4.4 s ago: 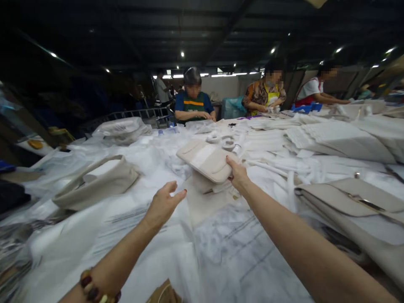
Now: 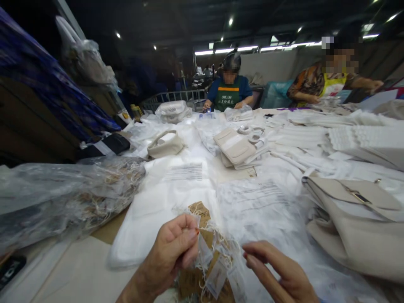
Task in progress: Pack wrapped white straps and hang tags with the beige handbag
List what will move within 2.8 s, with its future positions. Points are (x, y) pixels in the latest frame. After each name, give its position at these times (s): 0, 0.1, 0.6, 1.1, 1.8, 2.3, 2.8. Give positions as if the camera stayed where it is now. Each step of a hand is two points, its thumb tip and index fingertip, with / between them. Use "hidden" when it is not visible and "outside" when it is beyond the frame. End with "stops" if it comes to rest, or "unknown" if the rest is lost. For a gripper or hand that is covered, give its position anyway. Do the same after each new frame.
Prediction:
brown hang tag with white string: (202, 252) (214, 268) outside outside outside outside (297, 229)
left hand: (201, 226)/(198, 233) (211, 230)/(205, 238) (284, 258)/(277, 269) (274, 268)/(264, 276) outside (298, 283)/(296, 299) (298, 200)/(287, 212)

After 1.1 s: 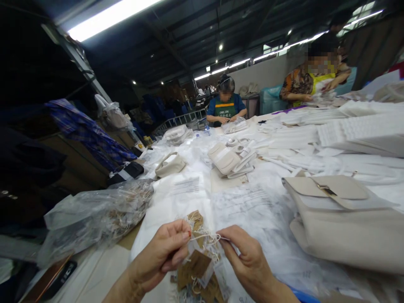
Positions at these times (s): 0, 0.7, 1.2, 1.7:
brown hang tag with white string: (200, 264) (211, 292) (239, 259) (228, 216)
left hand: (192, 231)/(192, 239) (222, 265)/(227, 274) (224, 249)/(229, 263) (227, 197)/(228, 207)
right hand: (223, 240)/(215, 242) (241, 241)/(226, 236) (253, 259)/(238, 252) (258, 252)/(250, 240)

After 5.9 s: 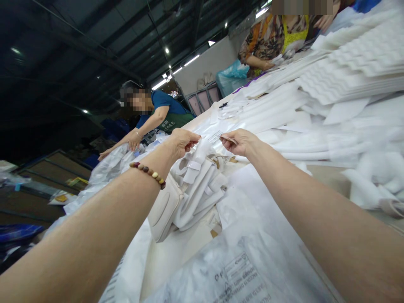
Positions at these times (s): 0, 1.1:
brown hang tag with white string: (229, 140) (194, 140)
left hand: (201, 139)/(198, 135) (192, 130)/(191, 133)
right hand: (217, 130)/(217, 133) (201, 138)/(197, 142)

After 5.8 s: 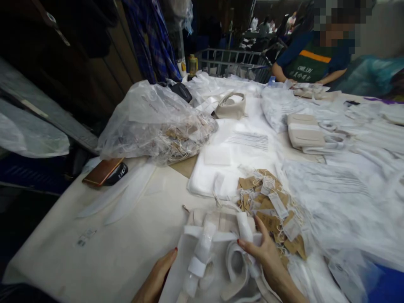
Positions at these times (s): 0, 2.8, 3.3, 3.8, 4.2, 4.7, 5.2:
beige handbag with wrapped straps: (215, 269) (223, 290) (227, 292) outside outside outside outside
left hand: (177, 250)/(186, 256) (180, 270)/(184, 251) unknown
right hand: (242, 237)/(255, 218) outside outside unknown

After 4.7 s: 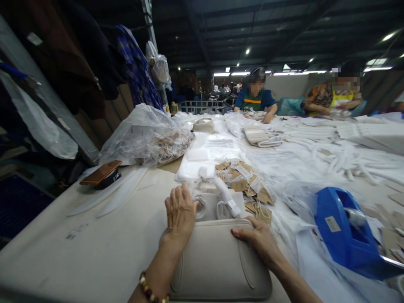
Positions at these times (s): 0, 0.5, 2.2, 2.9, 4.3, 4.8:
beige handbag with wrapped straps: (220, 252) (213, 250) stops

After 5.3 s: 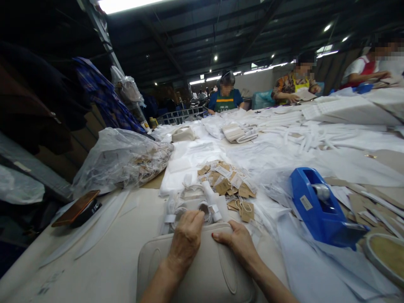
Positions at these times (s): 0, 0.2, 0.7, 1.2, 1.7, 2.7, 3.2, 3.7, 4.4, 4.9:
beige handbag with wrapped straps: (198, 261) (198, 263) (193, 262) (194, 261) (190, 259) (193, 267) (194, 273) (198, 268) (208, 274) (209, 272)
left hand: (202, 219)/(205, 221) (212, 228)/(212, 230) (169, 233)/(166, 238) (175, 227)/(167, 235) (174, 225)/(166, 236) (173, 233)/(169, 223) (159, 252)/(167, 237) (182, 243)/(181, 238) (183, 246)/(173, 239) (201, 214)/(204, 206)
right hand: (216, 234)/(218, 232) (216, 233)/(218, 232) (215, 232)/(220, 234) (215, 231)/(222, 228) (184, 239)/(187, 230) (195, 228)/(200, 238) (200, 224)/(203, 237) (203, 226)/(203, 236) (225, 230)/(231, 229) (224, 230)/(231, 231)

